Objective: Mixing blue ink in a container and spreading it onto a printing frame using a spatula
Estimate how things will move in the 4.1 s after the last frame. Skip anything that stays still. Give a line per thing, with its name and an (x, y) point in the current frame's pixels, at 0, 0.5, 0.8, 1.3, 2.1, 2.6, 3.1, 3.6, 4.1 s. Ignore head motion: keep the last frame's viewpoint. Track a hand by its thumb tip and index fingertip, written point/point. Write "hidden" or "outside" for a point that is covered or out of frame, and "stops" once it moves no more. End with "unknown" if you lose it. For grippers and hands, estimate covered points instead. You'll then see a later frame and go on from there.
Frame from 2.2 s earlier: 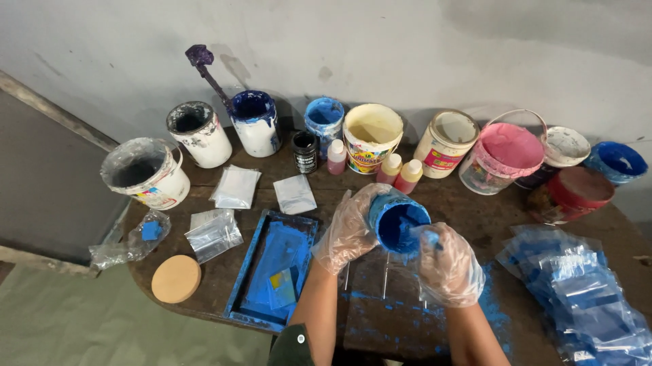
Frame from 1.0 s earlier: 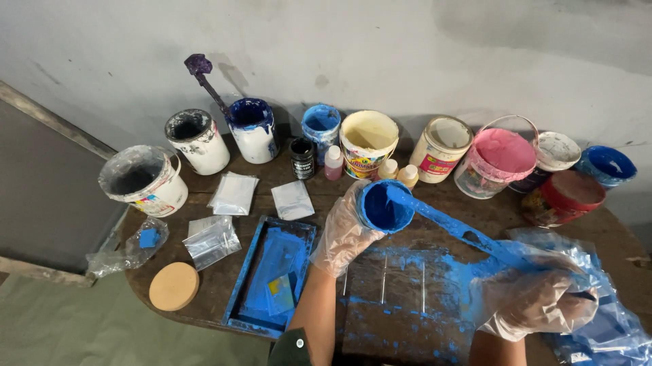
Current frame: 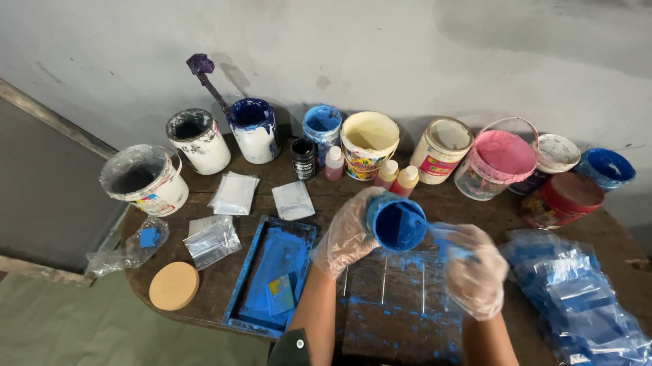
blue ink container: (395, 221) (398, 227) (396, 222) (395, 226) (395, 226) (393, 226) (393, 226) (396, 234) (394, 232)
long blue ink-coated spatula: (436, 235) (413, 238) (427, 241) (408, 240) (406, 244) (428, 255) (411, 245) (415, 266) (451, 273)
left hand: (396, 230)/(388, 196) (396, 231)/(393, 200) (397, 229)/(391, 201) (386, 240)/(394, 203) (394, 235)/(392, 199) (393, 231)/(392, 204) (383, 239)/(387, 196) (387, 240)/(394, 206) (390, 223)/(394, 207)
right hand: (451, 252)/(450, 238) (420, 242)/(417, 233) (450, 237)/(444, 243) (412, 249)/(403, 237) (416, 252)/(405, 239) (438, 268)/(432, 263) (420, 255)/(411, 244) (424, 275)/(412, 262) (463, 279)/(461, 273)

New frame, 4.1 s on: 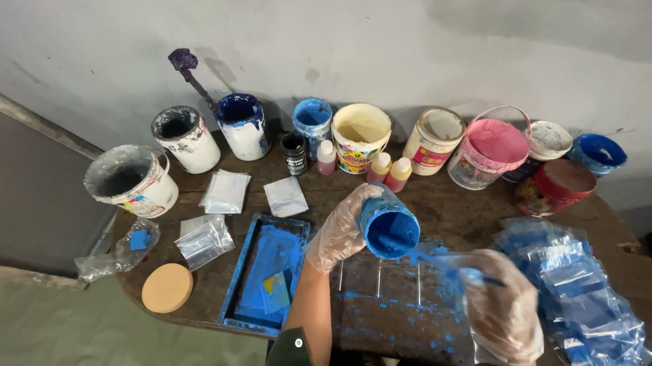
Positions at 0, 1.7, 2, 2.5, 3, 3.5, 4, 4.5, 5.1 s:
long blue ink-coated spatula: (446, 264) (395, 251) (410, 242) (442, 263) (420, 238) (429, 255) (445, 238) (412, 263) (406, 234)
left hand: (383, 217)/(388, 201) (374, 243)/(380, 189) (380, 240)/(378, 191) (394, 243)/(387, 196) (386, 241)/(384, 198) (379, 243)/(381, 195) (376, 245)/(381, 196) (374, 243)/(378, 193) (386, 238)/(380, 195)
right hand: (458, 270)/(456, 264) (400, 254)/(394, 248) (419, 246)/(417, 238) (459, 270)/(446, 256) (431, 248)/(422, 232) (450, 261)/(442, 254) (481, 253)/(464, 242) (427, 265)/(421, 266) (411, 245)/(400, 234)

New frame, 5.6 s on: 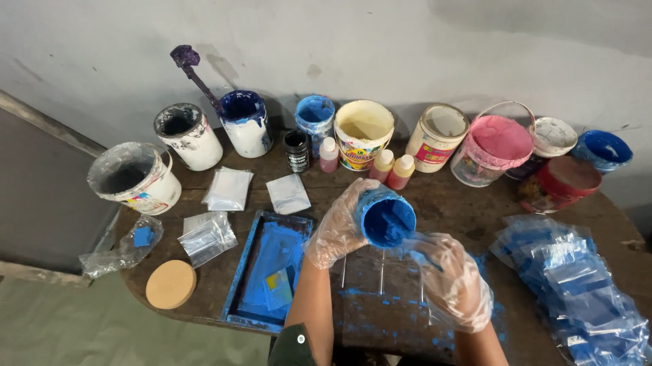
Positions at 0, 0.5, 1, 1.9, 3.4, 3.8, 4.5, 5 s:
long blue ink-coated spatula: (413, 244) (402, 226) (393, 240) (408, 229) (413, 241) (403, 249) (399, 232) (397, 236)
right hand: (424, 253)/(410, 248) (404, 236)/(404, 225) (406, 251)/(395, 236) (417, 236)/(414, 235) (418, 251)/(420, 242) (410, 255)/(402, 246) (399, 242)/(395, 229) (411, 250)/(392, 239)

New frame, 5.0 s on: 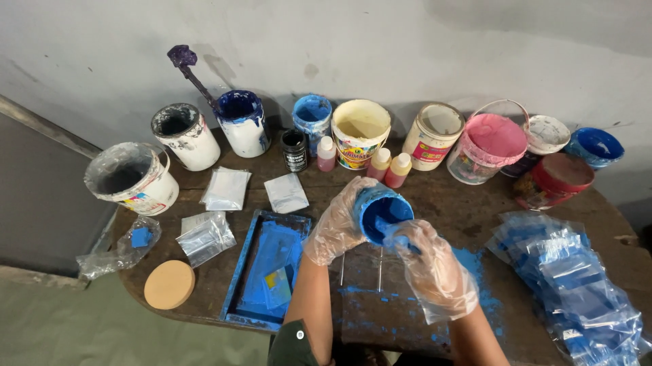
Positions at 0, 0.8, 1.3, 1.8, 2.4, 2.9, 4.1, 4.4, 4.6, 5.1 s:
blue ink container: (383, 213) (386, 213) (391, 219) (394, 223) (393, 223) (388, 221) stops
long blue ink-coated spatula: (396, 234) (405, 228) (440, 247) (431, 255) (415, 249) (420, 245) (398, 232) (400, 240) (421, 239) (422, 242)
right hand: (410, 247)/(392, 237) (419, 239)/(407, 228) (456, 271)/(458, 270) (458, 278)/(441, 262) (424, 264)/(415, 253) (422, 268)/(418, 255) (402, 243)/(393, 235) (409, 253)/(398, 241) (433, 250)/(429, 241) (423, 249)/(432, 241)

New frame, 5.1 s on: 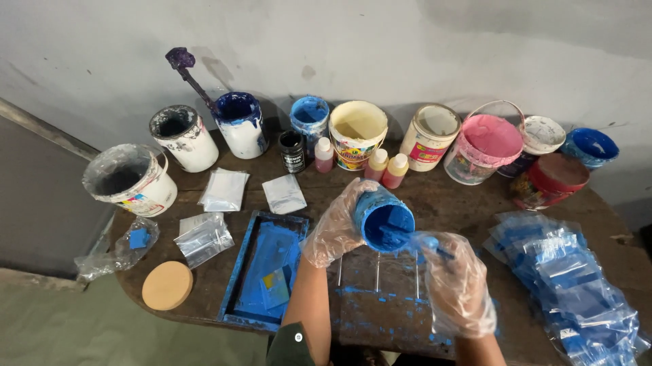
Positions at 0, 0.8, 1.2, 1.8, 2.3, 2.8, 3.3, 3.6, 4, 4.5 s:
blue ink container: (383, 220) (382, 216) (382, 215) (383, 204) (367, 182) (354, 175) (353, 182) stops
long blue ink-coated spatula: (416, 240) (433, 232) (431, 231) (420, 214) (379, 153) stops
left hand: (389, 236)/(386, 186) (386, 236)/(379, 186) (385, 236)/(379, 185) (383, 226)/(366, 179) (375, 209)/(348, 167) (371, 202)/(339, 156) (357, 203)/(304, 164) (333, 218)/(315, 191) (247, 259)/(235, 245) (242, 272)/(229, 260)
right hand: (419, 248)/(428, 241) (448, 245)/(464, 242) (452, 246)/(476, 242) (440, 232)/(438, 206) (542, 250)/(495, 191) (546, 265)/(492, 202) (541, 277)/(487, 215) (515, 286)/(463, 234) unknown

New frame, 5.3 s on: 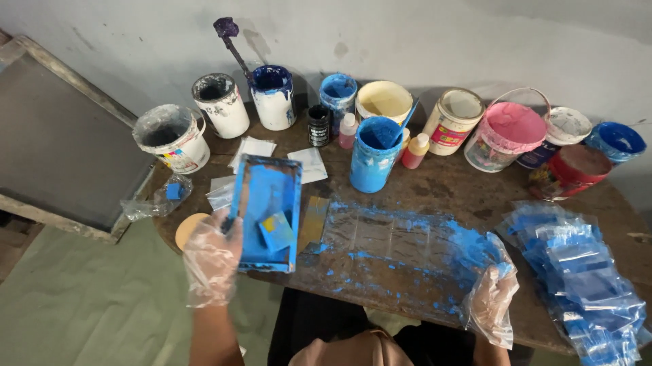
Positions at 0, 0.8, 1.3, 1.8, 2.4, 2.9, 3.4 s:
small blue-stained printing frame: (265, 213) (395, 247) (442, 254) (482, 263) (470, 258) (456, 255) (455, 252)
small blue and yellow squeegee card: (275, 232) (275, 232) (275, 232) (275, 232) (275, 232) (275, 232) (470, 262)
left hand: (235, 217)/(227, 212) (369, 240)/(362, 231) (410, 253)/(402, 239) (393, 241)/(385, 222) (359, 232)/(358, 221) stops
right hand: (486, 266)/(490, 253) (497, 266)/(498, 251) (464, 253)/(481, 241) (512, 256)/(517, 260) (493, 249)/(494, 251) (481, 244)/(488, 240) (479, 244)/(481, 260)

